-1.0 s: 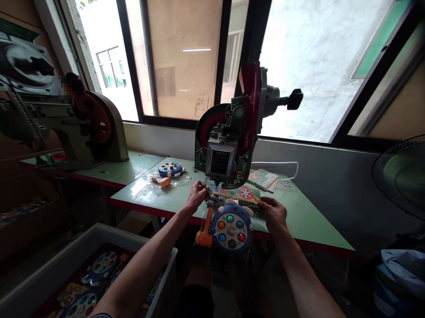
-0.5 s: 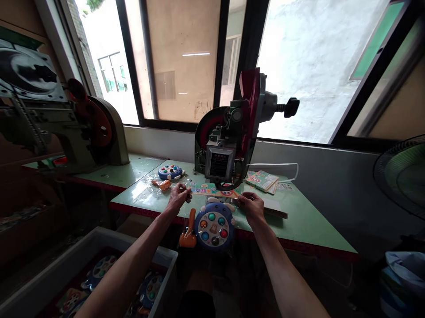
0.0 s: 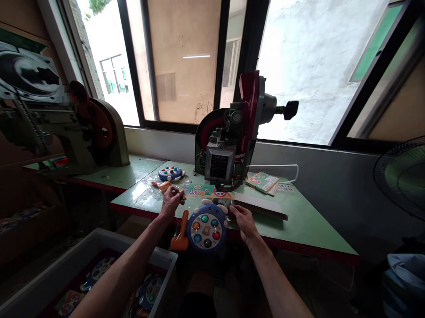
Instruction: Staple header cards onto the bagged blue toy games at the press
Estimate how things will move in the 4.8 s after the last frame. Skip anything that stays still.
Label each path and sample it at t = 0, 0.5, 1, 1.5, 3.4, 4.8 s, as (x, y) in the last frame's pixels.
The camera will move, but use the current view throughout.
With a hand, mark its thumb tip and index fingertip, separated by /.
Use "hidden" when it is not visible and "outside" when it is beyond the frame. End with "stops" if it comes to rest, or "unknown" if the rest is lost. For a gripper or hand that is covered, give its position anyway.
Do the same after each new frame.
bagged blue toy game with header card: (206, 228) (195, 228) (167, 317) hidden hidden hidden
printed header card with white back: (262, 206) (262, 206) (262, 206) (262, 206) (254, 229) (259, 287)
left hand: (187, 189)/(178, 191) (173, 191)/(165, 193) (149, 261)/(155, 265) unknown
right hand: (229, 203)/(229, 206) (216, 203)/(214, 207) (206, 252)/(205, 254) (214, 304)/(214, 303) (284, 231)/(275, 230) unknown

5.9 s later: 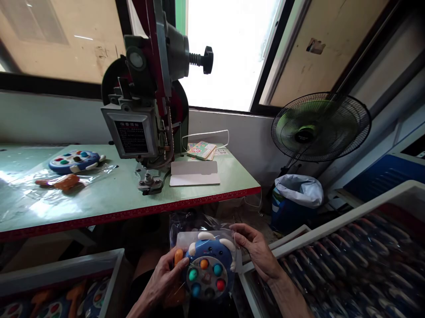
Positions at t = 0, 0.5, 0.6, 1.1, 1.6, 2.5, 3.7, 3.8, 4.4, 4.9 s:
printed header card with white back: (193, 240) (191, 236) (189, 236) (152, 240) (149, 234) (153, 226) (152, 238) (152, 236) (161, 189) (165, 174)
bagged blue toy game: (209, 272) (204, 281) (200, 278) (159, 291) (158, 292) (158, 287) (156, 285) (157, 283) (164, 227) (169, 211)
left hand: (189, 257)/(195, 253) (162, 248)/(173, 249) (159, 247)/(170, 249) (122, 255)/(130, 245) (112, 257)/(100, 227) (111, 247)/(119, 242) (109, 259)/(118, 249) (112, 258)/(118, 248) (127, 196)/(122, 198) (135, 174)/(127, 177)
right hand: (235, 233)/(232, 231) (228, 230)/(227, 230) (225, 230)/(224, 228) (190, 233)/(187, 238) (188, 232)/(188, 235) (189, 226)/(192, 230) (186, 231)/(188, 227) (186, 230)/(189, 228) (191, 190)/(196, 187) (189, 176)/(195, 174)

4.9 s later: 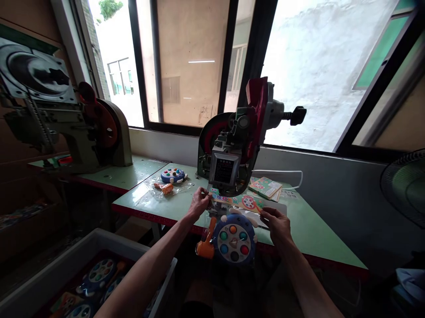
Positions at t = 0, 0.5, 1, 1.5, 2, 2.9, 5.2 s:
printed header card with white back: (236, 201) (235, 200) (215, 196) (207, 194) (199, 195) outside hidden
bagged blue toy game: (234, 240) (235, 240) (218, 234) (207, 234) (200, 233) outside hidden
printed header card with white back: (274, 208) (274, 208) (274, 208) (274, 208) (274, 208) (274, 208) outside
left hand: (213, 194)/(207, 194) (212, 194)/(206, 194) (198, 192)/(190, 193) (187, 192)/(179, 195) (177, 192)/(169, 194) outside (226, 302)/(229, 303)
right hand: (259, 210)/(264, 209) (259, 209)/(263, 208) (242, 202)/(246, 203) (229, 211)/(228, 213) (220, 208)/(218, 212) (213, 308)/(213, 313) outside

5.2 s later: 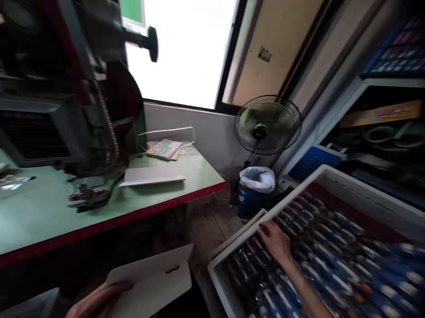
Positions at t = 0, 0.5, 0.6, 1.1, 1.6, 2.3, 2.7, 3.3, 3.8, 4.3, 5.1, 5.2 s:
printed header card with white back: (151, 283) (170, 267) (173, 264) (188, 251) (150, 252) (139, 259) (108, 273) (109, 261) (122, 245) (118, 248) (117, 255) (116, 265)
bagged blue toy game: hidden (330, 262) (332, 255) (267, 239) (172, 271) outside outside outside outside outside outside outside
right hand: (259, 229)/(258, 225) (338, 255)/(335, 254) (343, 252)/(339, 254) (280, 223)/(282, 229) (205, 225)/(202, 225) (173, 235)/(168, 248) (148, 253)/(146, 259) (139, 252)/(140, 259) (145, 248)/(150, 249) (147, 243)/(153, 248) (144, 248)/(147, 233) (143, 250)/(146, 239)

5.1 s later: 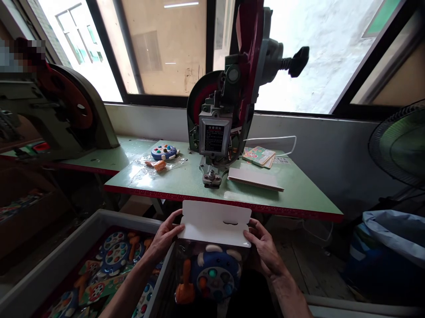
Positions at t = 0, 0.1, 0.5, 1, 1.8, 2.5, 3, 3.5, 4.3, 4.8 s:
printed header card with white back: (215, 223) (214, 229) (211, 229) (214, 220) (229, 172) (213, 168) (211, 169) (193, 169) (186, 177) (116, 278)
bagged blue toy game: (216, 275) (215, 275) (213, 274) (216, 261) (227, 207) (215, 205) (213, 204) (198, 203) (202, 217) (151, 289)
left hand: (186, 223)/(185, 210) (185, 224)/(186, 214) (183, 226)/(186, 228) (185, 222)/(187, 221) (204, 168)/(198, 167) (192, 166)/(184, 167) (190, 166)/(187, 170) (181, 171)/(180, 175) (177, 188)/(181, 191) (116, 294)/(117, 292)
right hand: (245, 229)/(244, 219) (245, 231)/(244, 224) (244, 234)/(241, 233) (245, 225)/(249, 223) (251, 175)/(256, 175) (238, 171)/(242, 171) (234, 168)/(239, 169) (217, 182)/(215, 185) (215, 184)/(215, 192) (209, 255)/(209, 261)

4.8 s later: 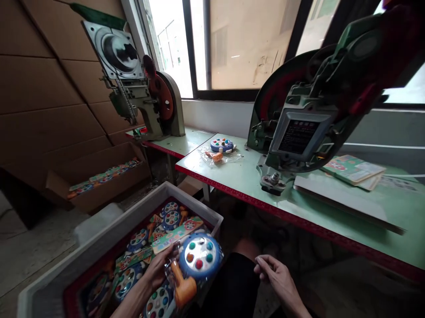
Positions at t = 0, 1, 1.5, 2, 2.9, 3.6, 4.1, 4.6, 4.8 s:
printed header card with white back: (345, 201) (345, 201) (341, 194) (353, 193) hidden hidden outside (337, 268) (305, 259)
bagged blue toy game: hidden hidden hidden hidden hidden hidden outside (356, 295) outside
left hand: (176, 246)/(176, 244) (212, 250)/(211, 251) (217, 250)/(218, 251) (235, 232)/(236, 229) unknown
right hand: (257, 257)/(254, 262) (356, 201)/(359, 200) (351, 196)/(357, 185) (397, 210)/(378, 205) unknown

